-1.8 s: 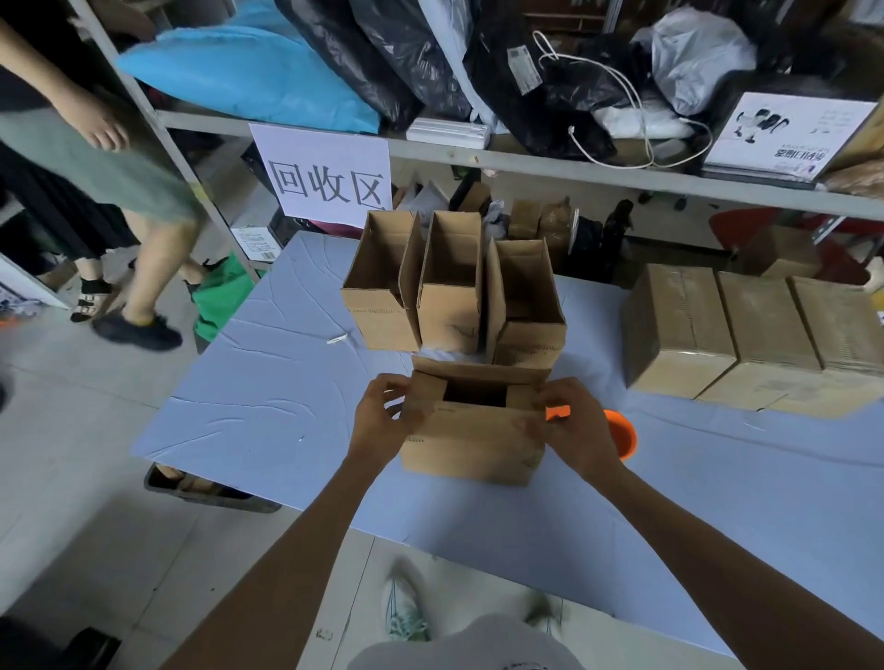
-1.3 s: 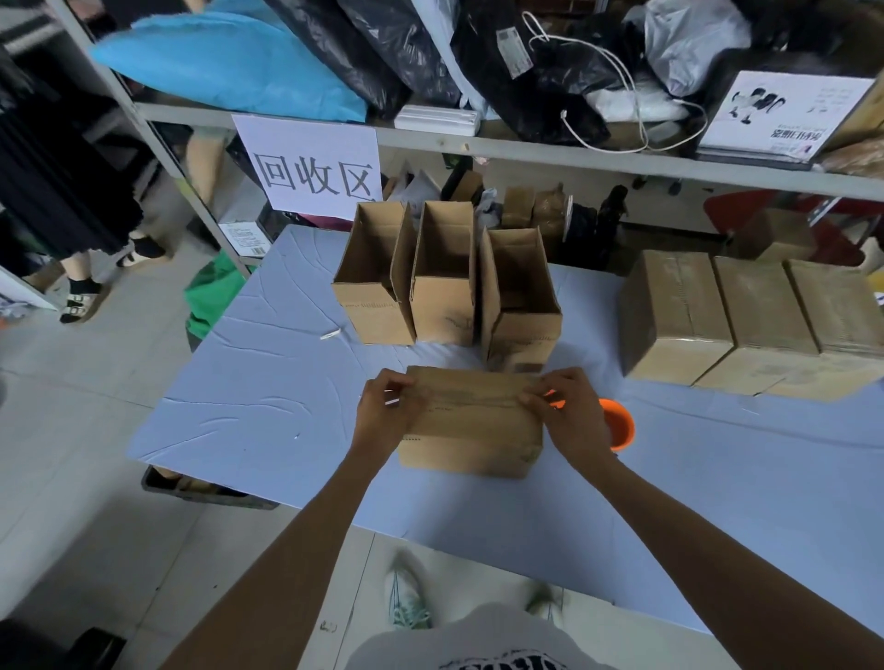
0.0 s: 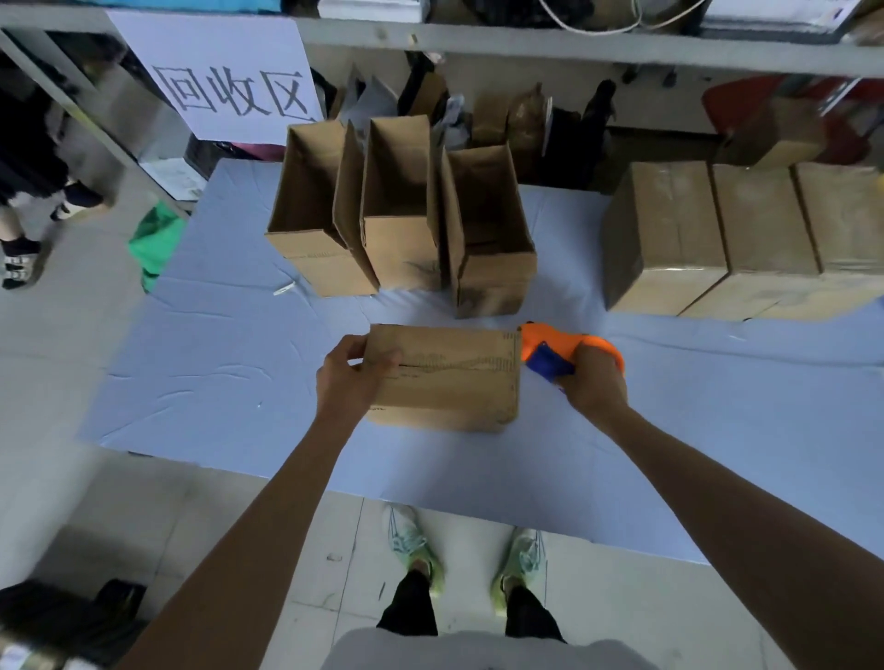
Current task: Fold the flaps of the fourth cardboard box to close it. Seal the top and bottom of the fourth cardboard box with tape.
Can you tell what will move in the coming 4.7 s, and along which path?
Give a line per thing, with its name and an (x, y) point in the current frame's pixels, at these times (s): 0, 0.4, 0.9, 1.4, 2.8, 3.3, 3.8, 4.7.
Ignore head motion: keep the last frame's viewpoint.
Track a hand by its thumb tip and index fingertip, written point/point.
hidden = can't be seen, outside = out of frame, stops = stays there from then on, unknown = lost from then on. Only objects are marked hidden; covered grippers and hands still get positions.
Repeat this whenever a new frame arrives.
small brown cardboard box: (443, 377) (503, 384) (537, 397) (539, 407) stops
orange and blue tape dispenser: (566, 354) (634, 311) (565, 345) (566, 344) (568, 377) (554, 381) (553, 381) (542, 392)
left hand: (396, 350)/(380, 343) (460, 350)/(440, 345) (475, 339)/(469, 333) (504, 325)/(511, 329) (446, 353)/(438, 368) (444, 363)/(438, 372) (458, 375)/(456, 381) (466, 378)/(456, 394)
right hand: (561, 378)/(568, 371) (617, 346)/(651, 326) (569, 377)/(573, 331) (568, 377)/(570, 320) (557, 401)/(565, 342) (546, 399)/(552, 343) (544, 401)/(551, 345) (518, 408)/(535, 350)

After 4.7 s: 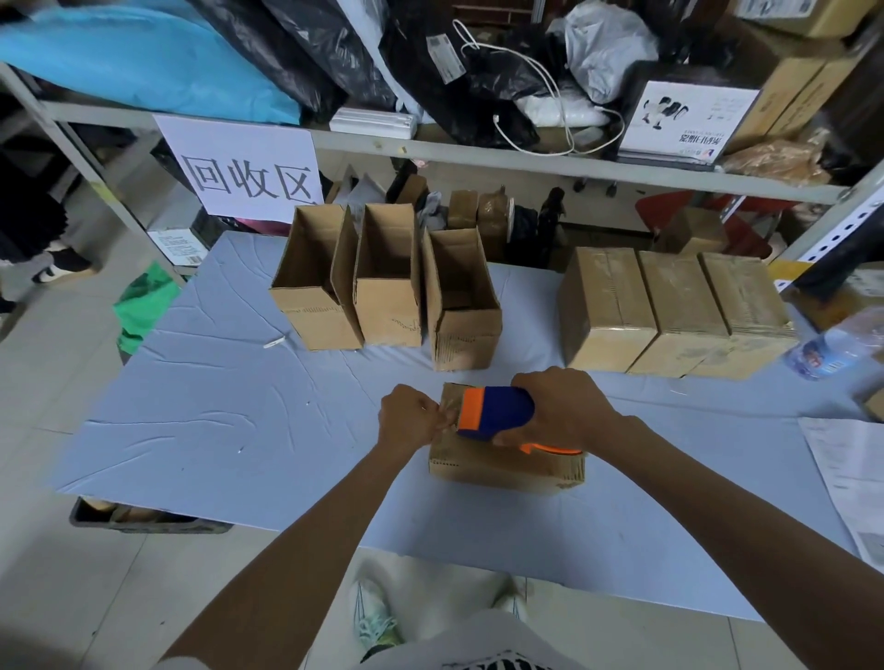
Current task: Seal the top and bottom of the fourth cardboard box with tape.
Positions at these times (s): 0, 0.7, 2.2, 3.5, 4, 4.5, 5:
small brown cardboard box: (506, 442) (468, 434) (422, 417) (385, 408) stops
orange and blue tape dispenser: (508, 416) (474, 404) (497, 401) (541, 416) (481, 408) (493, 419) (515, 412)
left hand: (443, 416)/(434, 430) (404, 402)/(391, 419) (420, 410)/(435, 407) (432, 415)/(438, 402) (434, 409)/(445, 369) (446, 412)/(447, 376) (451, 411)/(448, 374)
right hand: (489, 435)/(502, 388) (453, 423)/(465, 376) (489, 433)/(495, 389) (527, 448)/(534, 407) (484, 426)/(488, 389) (471, 440)/(494, 398) (489, 437)/(513, 394)

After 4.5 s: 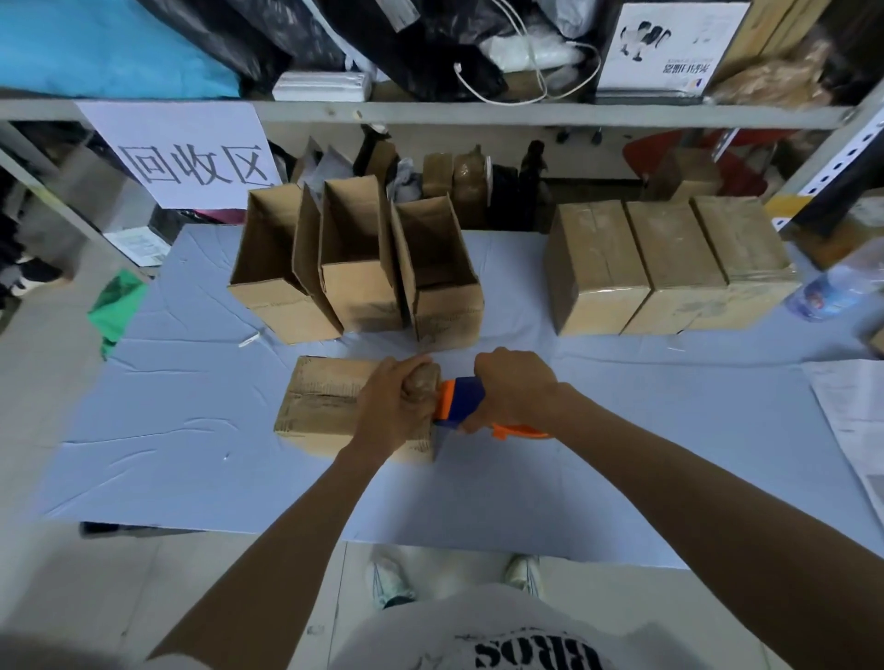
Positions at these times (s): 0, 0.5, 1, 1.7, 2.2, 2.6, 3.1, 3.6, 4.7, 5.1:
small brown cardboard box: (356, 407) (358, 404) (356, 403) (353, 405) (352, 401) (352, 399) (354, 405) (358, 406) (394, 406) (390, 408)
orange and blue tape dispenser: (477, 405) (500, 393) (463, 390) (476, 406) (490, 375) (518, 388) (521, 406) stops
left hand: (431, 398)/(428, 360) (436, 397)/(429, 357) (438, 399)/(434, 361) (438, 399)/(430, 360) (430, 401)/(431, 362) (442, 397)/(430, 357) (353, 376)/(345, 340) (311, 368)/(290, 374) (339, 395)/(325, 388) (336, 392)/(313, 382)
right hand: (458, 427)/(479, 380) (475, 423)/(499, 374) (458, 407)/(471, 367) (464, 427)/(485, 380) (481, 396)/(503, 373) (520, 407)/(512, 375) (437, 382)/(441, 397) (415, 388)/(438, 393) (450, 369)/(478, 381) (455, 376)/(472, 395)

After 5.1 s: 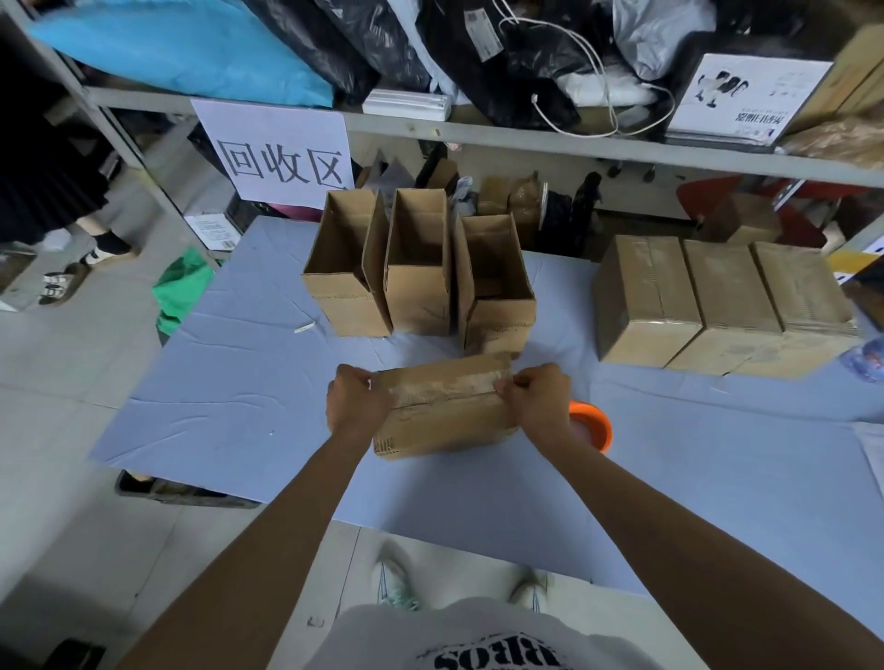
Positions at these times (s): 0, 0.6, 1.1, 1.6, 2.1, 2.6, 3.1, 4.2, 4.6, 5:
small brown cardboard box: (442, 405) (447, 419) (445, 425) (439, 451) stops
orange and blue tape dispenser: (586, 426) (586, 426) (586, 426) (586, 426) (566, 407) (575, 369) (589, 368) (551, 380) (538, 367) (529, 363)
left hand: (389, 385)/(368, 372) (453, 402)/(428, 366) (454, 415)/(409, 375) (495, 418)/(448, 363) (491, 439)/(461, 366) (505, 381)/(518, 332) (505, 362)/(523, 354) (475, 357)/(487, 351) (475, 350)/(482, 345) (475, 357)/(481, 361)
right hand: (502, 385)/(517, 405) (502, 379)/(500, 367) (471, 405)/(491, 363) (520, 421)/(522, 402) (547, 430)/(574, 420) (551, 420)/(568, 401) (564, 397)/(571, 380) (529, 429)/(544, 369) (531, 405)/(539, 365) (514, 399)/(538, 355)

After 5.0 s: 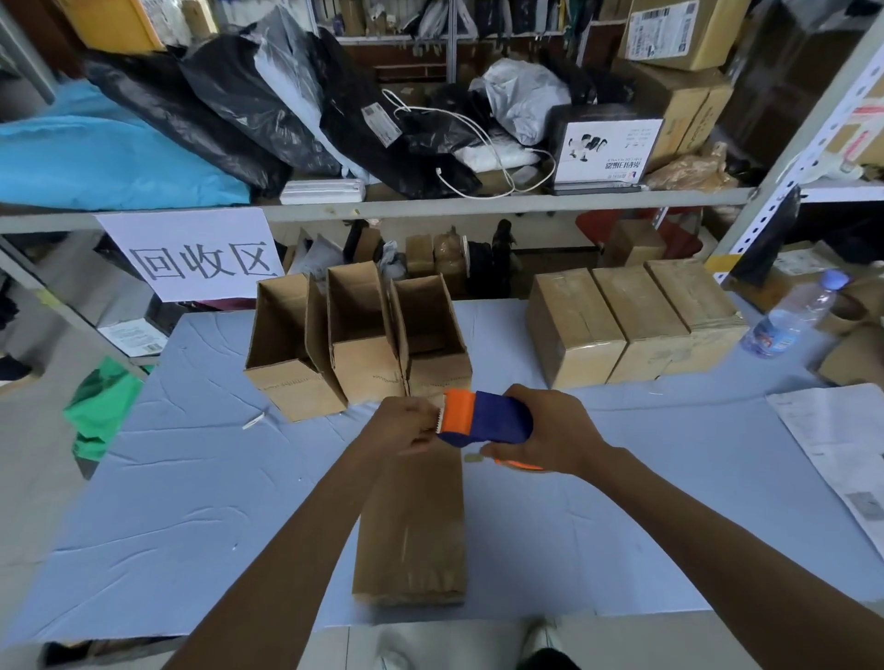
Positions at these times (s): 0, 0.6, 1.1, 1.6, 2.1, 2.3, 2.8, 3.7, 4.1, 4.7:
small brown cardboard box: (412, 517) (412, 517) (412, 517) (412, 517) (412, 517) (412, 517) (415, 521) (431, 511) (439, 514) (398, 517)
orange and blue tape dispenser: (488, 421) (509, 417) (545, 422) (536, 415) (532, 422) (531, 423) (532, 423) (527, 417) (502, 412) (441, 412)
left hand: (436, 417)/(442, 419) (433, 427)/(447, 428) (423, 433)/(433, 438) (437, 421)/(437, 427) (439, 426)/(438, 429) (436, 428)/(438, 430) (434, 429)/(428, 422) (461, 437)/(410, 426) (450, 452)/(411, 424) (454, 462)/(383, 409)
right hand: (481, 451)/(494, 402) (497, 442)/(500, 403) (533, 448)/(536, 415) (523, 439)/(525, 401) (518, 441)/(521, 402) (516, 442)/(520, 403) (517, 441)/(522, 405) (509, 426)/(511, 394) (480, 425)/(485, 384) (416, 419)/(431, 385)

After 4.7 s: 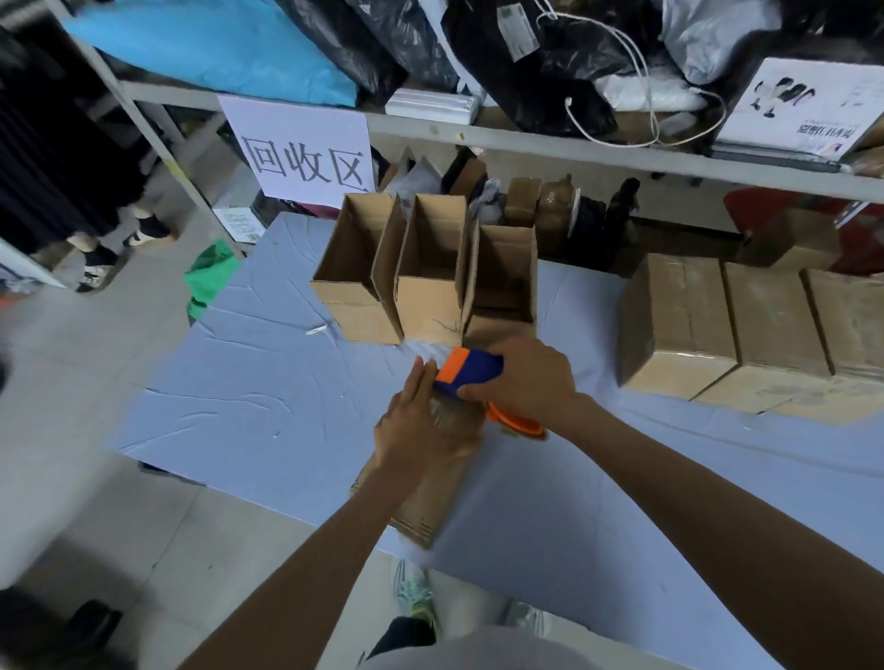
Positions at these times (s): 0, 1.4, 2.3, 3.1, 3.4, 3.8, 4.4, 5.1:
small brown cardboard box: (418, 463) (422, 456) (416, 457) (423, 458) (445, 422) (442, 423) stops
orange and blue tape dispenser: (482, 383) (593, 429) (556, 430) (545, 436) stops
left hand: (485, 433)/(430, 358) (476, 440)/(429, 364) (471, 425)/(420, 362) (418, 372)/(417, 368) (419, 355)/(413, 342) (420, 364)/(420, 351) (411, 354)/(404, 364) (409, 358)/(406, 364)
right hand: (457, 379)/(485, 348) (544, 434)/(544, 413) (573, 469)/(558, 448) (486, 382)/(494, 413) (495, 359)/(502, 386) (490, 372)/(498, 371) (473, 373)/(481, 378) (476, 368)/(490, 357)

